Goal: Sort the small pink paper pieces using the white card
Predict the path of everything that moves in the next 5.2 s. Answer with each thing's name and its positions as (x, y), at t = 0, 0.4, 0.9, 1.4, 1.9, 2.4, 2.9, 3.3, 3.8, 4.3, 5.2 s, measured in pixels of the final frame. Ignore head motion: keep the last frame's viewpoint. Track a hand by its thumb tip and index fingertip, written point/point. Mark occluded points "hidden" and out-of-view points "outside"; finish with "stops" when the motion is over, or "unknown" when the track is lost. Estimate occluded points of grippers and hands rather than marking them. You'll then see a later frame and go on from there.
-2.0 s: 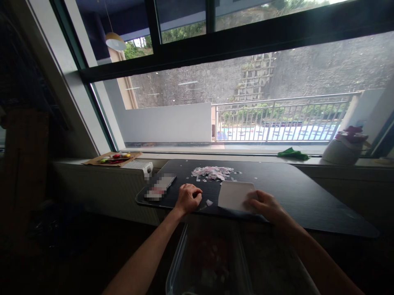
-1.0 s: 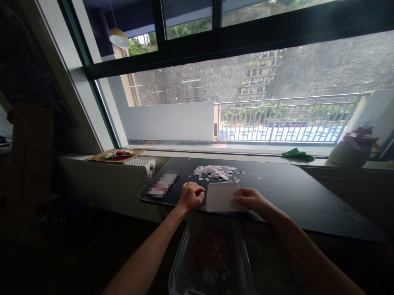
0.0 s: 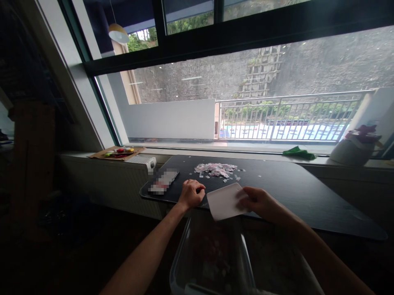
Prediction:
white card: (225, 202) (250, 177) (244, 166) (242, 173) (251, 180) (254, 179) (273, 186) (271, 192) (276, 193) (271, 201) (269, 204)
small pink paper piece: hidden hidden hidden (229, 187) (238, 190) (248, 196) (258, 200) (251, 202) (255, 205) (253, 212) hidden
right hand: (239, 202)/(235, 198) (257, 181)/(256, 178) (251, 172)/(248, 168) (253, 177)/(250, 173) (264, 183)/(261, 180) (266, 183)/(263, 180) (287, 190)/(285, 188) (284, 195)/(283, 191) (291, 200)/(288, 198) (286, 207)/(283, 203) (286, 210)/(282, 205)

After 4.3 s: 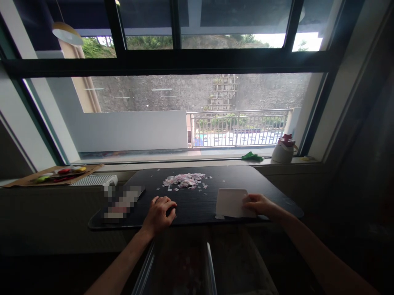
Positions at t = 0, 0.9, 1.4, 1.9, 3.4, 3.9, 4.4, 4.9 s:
white card: (232, 203) (231, 206) (230, 180) (208, 185) (211, 192) stops
left hand: (174, 209)/(177, 208) (174, 209)/(177, 208) (174, 209)/(177, 208) (174, 210)/(178, 208) (190, 212)/(197, 203) (189, 210)/(191, 208) (190, 205)/(192, 207) (189, 196)/(190, 197)
right hand: (243, 206)/(241, 204) (243, 209)/(240, 206) (238, 184)/(238, 183) (216, 190)/(215, 190) (222, 192)/(219, 189) stops

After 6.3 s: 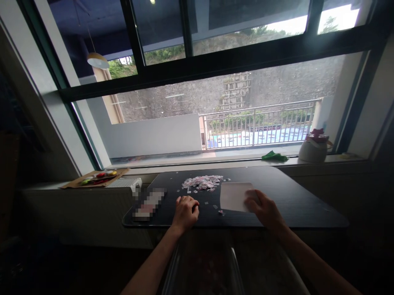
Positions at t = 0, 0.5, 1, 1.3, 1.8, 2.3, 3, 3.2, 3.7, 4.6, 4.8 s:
white card: (236, 197) (238, 195) (233, 200) (236, 206) (243, 200) (245, 201) (270, 208) (268, 210) (239, 196) (243, 204) (228, 210)
right hand: (248, 198)/(245, 195) (250, 197)/(247, 193) (245, 205)/(243, 203) (247, 209)/(246, 207) (254, 203)/(253, 200) (259, 201)/(257, 200) (284, 209)/(280, 206) (283, 208)/(278, 205) (249, 200)/(249, 200) (251, 208)/(253, 208) (240, 212)/(240, 211)

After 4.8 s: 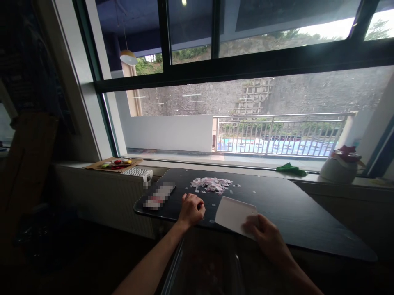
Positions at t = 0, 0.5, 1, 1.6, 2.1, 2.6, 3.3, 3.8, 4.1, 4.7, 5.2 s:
white card: (235, 216) (227, 206) (233, 207) (231, 208) (230, 207) (226, 207) (229, 201) (225, 205) (223, 208) (223, 208) (235, 187)
right hand: (248, 219)/(248, 218) (238, 208)/(237, 207) (248, 206)/(245, 196) (245, 206)/(242, 197) (243, 206)/(240, 197) (239, 208)/(236, 200) (239, 203)/(238, 196) (235, 206)/(234, 200) (235, 207)/(233, 200) (235, 207)/(233, 201) (240, 192)/(241, 189)

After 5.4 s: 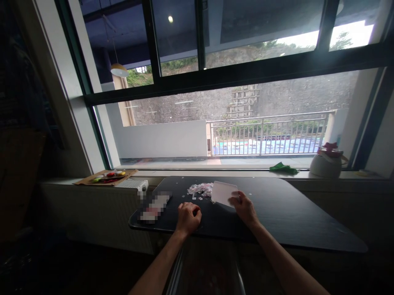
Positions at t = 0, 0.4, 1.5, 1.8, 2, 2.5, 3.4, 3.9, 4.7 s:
white card: (225, 193) (222, 194) (231, 202) (225, 196) (225, 200) (228, 199) (230, 204) (222, 200) (229, 205)
right hand: (232, 197)/(232, 194) (230, 198)/(230, 194) (239, 203)/(239, 200) (232, 202)/(232, 198) (233, 203)/(233, 199) (236, 203)/(235, 199) (242, 204)/(239, 201) (232, 203)/(229, 199) (242, 205)/(240, 203)

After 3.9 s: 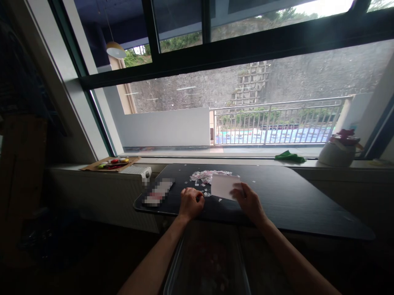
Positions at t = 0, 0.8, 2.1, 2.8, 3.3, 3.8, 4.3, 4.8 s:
white card: (225, 187) (232, 192) (240, 190) (254, 201) (265, 203) (262, 205) (279, 202) (273, 211)
right hand: (235, 190)/(233, 187) (245, 192)/(244, 190) (253, 191)/(250, 189) (269, 198)/(265, 197) (275, 200)/(273, 201) (274, 205)/(274, 205) (293, 205)/(292, 204) (289, 212)/(285, 208)

